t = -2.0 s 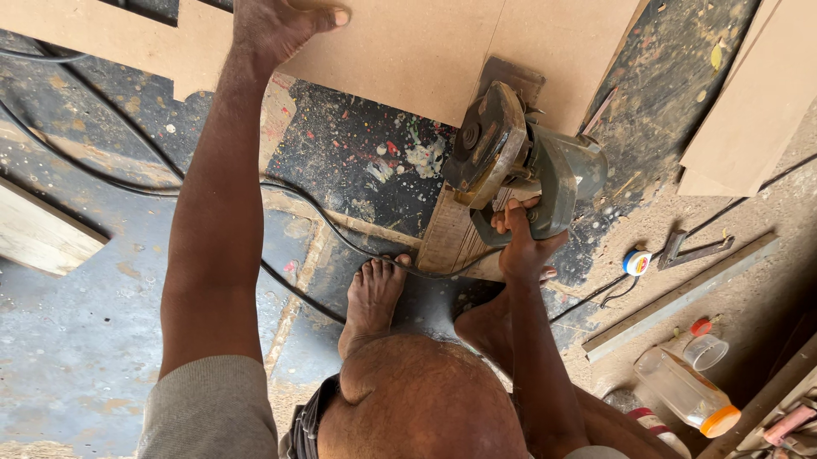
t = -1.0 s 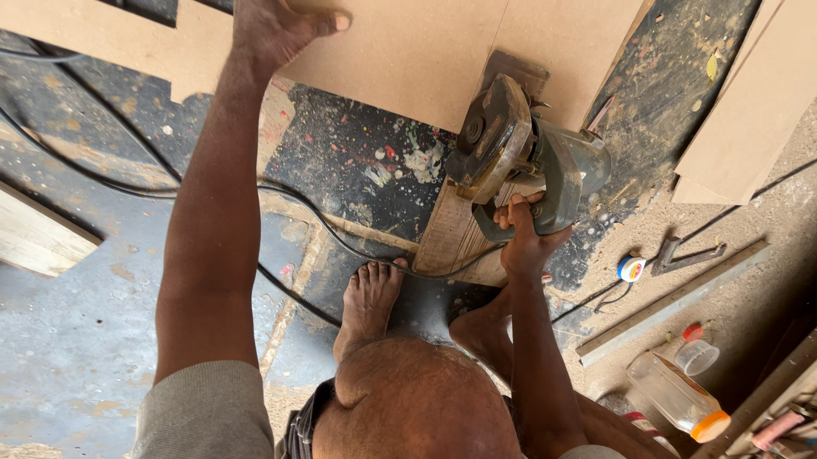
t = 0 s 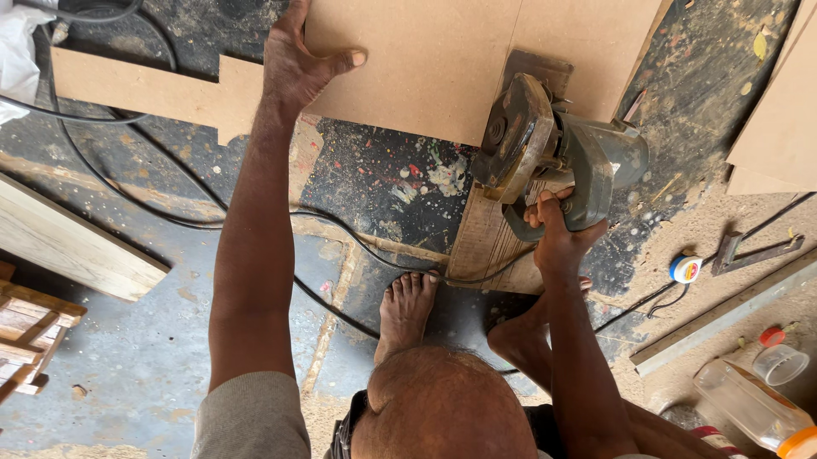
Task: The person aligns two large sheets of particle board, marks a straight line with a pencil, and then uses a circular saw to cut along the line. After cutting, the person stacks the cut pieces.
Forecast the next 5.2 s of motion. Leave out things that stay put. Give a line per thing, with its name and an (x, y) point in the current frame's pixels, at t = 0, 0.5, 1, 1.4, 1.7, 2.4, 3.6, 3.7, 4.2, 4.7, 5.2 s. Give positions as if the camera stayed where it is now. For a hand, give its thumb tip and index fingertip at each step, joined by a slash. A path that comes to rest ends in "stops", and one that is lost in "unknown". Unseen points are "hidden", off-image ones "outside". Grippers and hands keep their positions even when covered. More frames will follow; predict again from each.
circular saw: (555, 149) (559, 142) (563, 132) (567, 125) (569, 117) (574, 102) (585, 76) (586, 74) (589, 62) (593, 52) (598, 41)
right hand: (546, 197)/(556, 198) (550, 189)/(557, 191) (552, 180)/(560, 182) (556, 173)/(564, 174) (559, 166)/(566, 166) (566, 154)/(575, 151) (575, 131)/(586, 125) (575, 129)/(586, 124) (579, 120)/(590, 114) (584, 110)/(594, 105) (587, 100)/(599, 93)

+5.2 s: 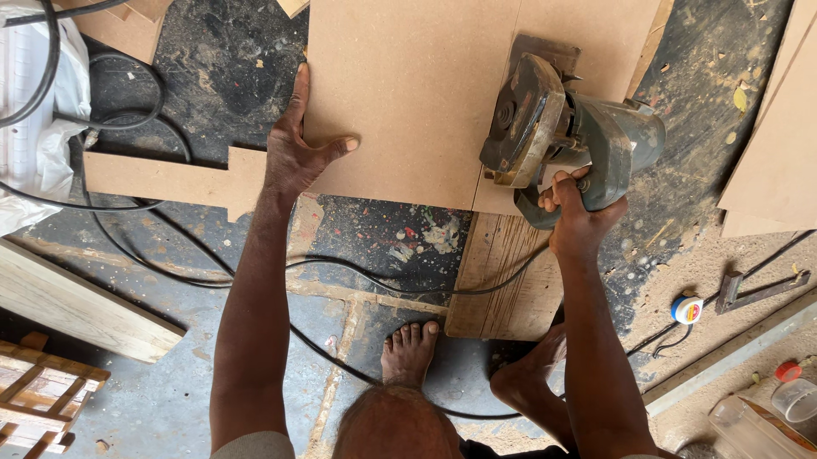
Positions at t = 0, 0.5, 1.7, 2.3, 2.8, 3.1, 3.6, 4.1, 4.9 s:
circular saw: (568, 130) (571, 120) (576, 95) (577, 83) (583, 71) (584, 62) (587, 52) (592, 40) (601, 21)
right hand: (562, 181)/(572, 175) (565, 173)/(574, 169) (572, 149)/(580, 146) (574, 137)/(587, 133) (578, 125)/(589, 123) (581, 121)/(591, 117) (583, 113)/(594, 106) (588, 102)/(600, 94) (594, 81)/(605, 74)

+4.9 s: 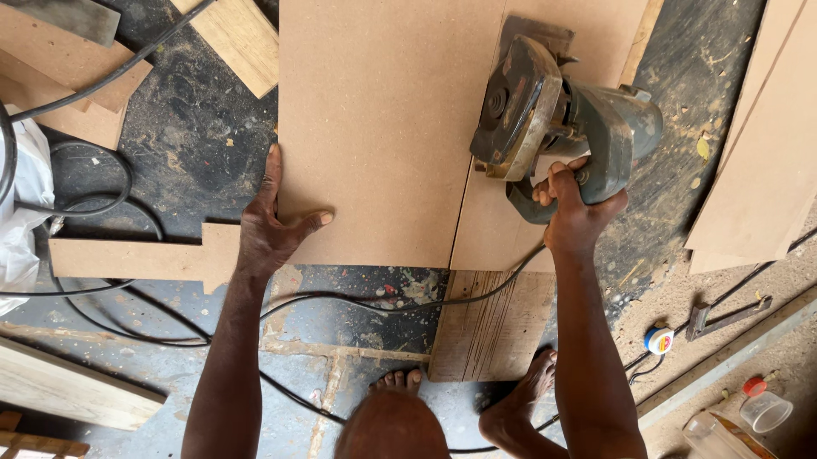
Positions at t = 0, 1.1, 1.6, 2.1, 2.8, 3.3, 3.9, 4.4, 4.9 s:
circular saw: (563, 117) (567, 96) (569, 86) (567, 77) (572, 62) (575, 50) (579, 35) (583, 25) (587, 14)
left hand: (331, 220)/(275, 148) (328, 220)/(275, 149) (329, 220)/(275, 151) (328, 220)/(271, 149) (280, 174)/(270, 160) (218, 96)/(212, 99) stops
right hand: (558, 171)/(568, 168) (565, 149)/(575, 144) (568, 137)/(579, 131) (572, 128)/(583, 123) (578, 115)/(587, 109) (578, 104)/(590, 99) (581, 92)/(592, 88) (585, 84)/(597, 75) (589, 74)/(601, 63)

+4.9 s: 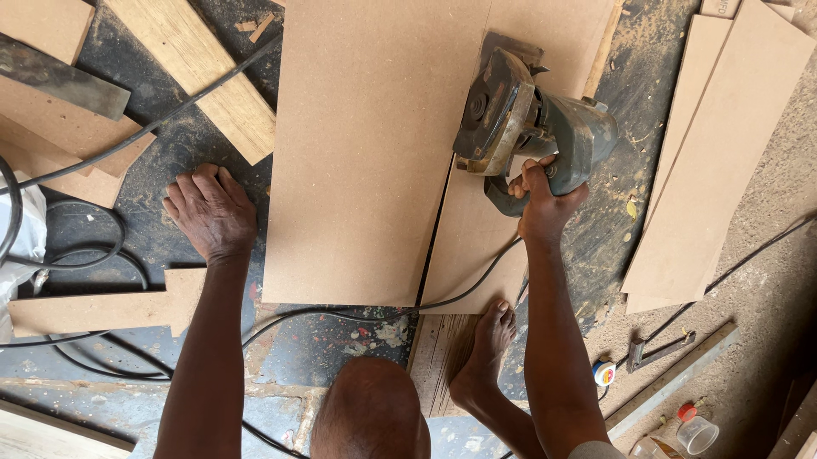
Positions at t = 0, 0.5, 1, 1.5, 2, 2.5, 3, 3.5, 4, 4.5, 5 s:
circular saw: (530, 124) (536, 116) (540, 107) (540, 97) (543, 90) (546, 79) (551, 69) (557, 59) (563, 49) (566, 41) (571, 34)
left hand: (220, 166)/(212, 166) (221, 165)/(212, 165) (221, 163)/(211, 160) (221, 162)/(211, 163) (220, 162)/(211, 163) (222, 160)/(211, 160) (221, 159)/(211, 158) (222, 159)/(211, 156) (223, 158)/(212, 154) stops
right hand: (532, 167)/(540, 161) (534, 159)/(544, 153) (536, 152)/(546, 145) (539, 144)/(549, 138) (540, 135)/(551, 128) (543, 126)/(554, 119) (547, 116)/(558, 108) (550, 106)/(561, 100) (553, 98)/(564, 93) (556, 92)/(566, 83) (559, 82)/(569, 75)

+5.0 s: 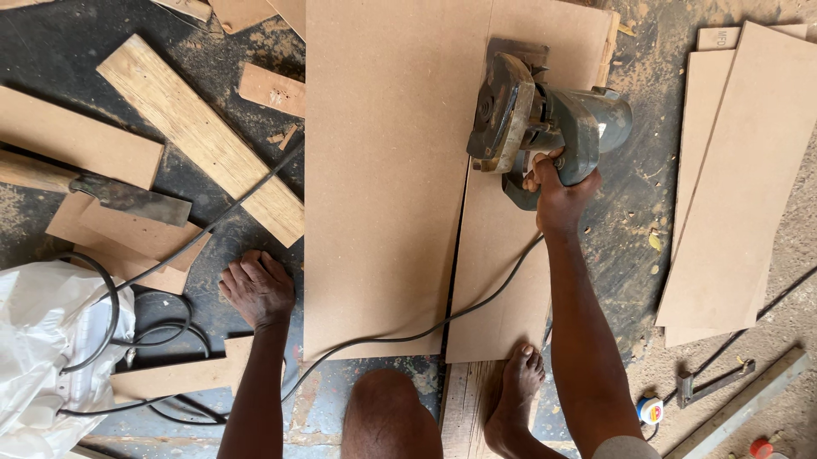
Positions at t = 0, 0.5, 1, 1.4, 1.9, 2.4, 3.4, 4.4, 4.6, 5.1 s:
circular saw: (545, 122) (548, 116) (549, 107) (545, 99) (545, 91) (539, 81) (540, 63) (539, 48) (539, 47) (541, 38)
right hand: (541, 162)/(548, 157) (543, 154)/(550, 150) (545, 148)/(550, 143) (544, 142)/(553, 134) (545, 133)/(553, 126) (546, 124)/(557, 116) (547, 104)/(557, 99) (549, 89)/(556, 85) (550, 86)/(557, 83) (552, 78)/(558, 74)

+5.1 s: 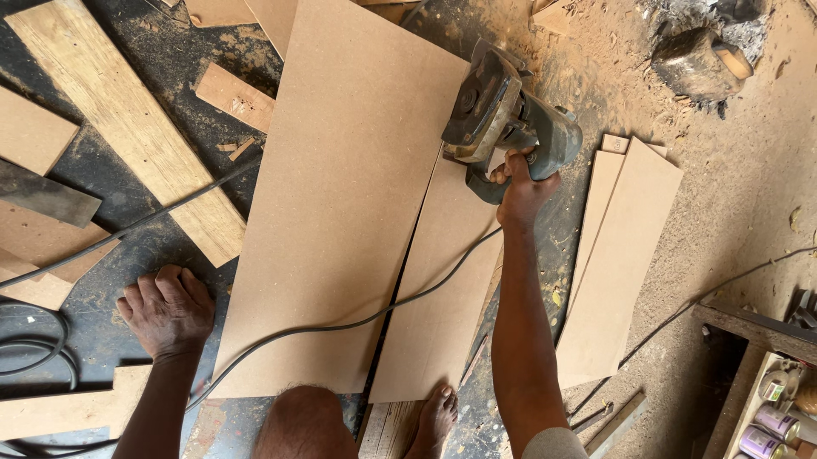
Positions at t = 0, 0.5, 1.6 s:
circular saw: (508, 120) (509, 114) (521, 101)
right hand: (512, 154)/(518, 153) (515, 147)/(521, 147) (526, 130)/(530, 126)

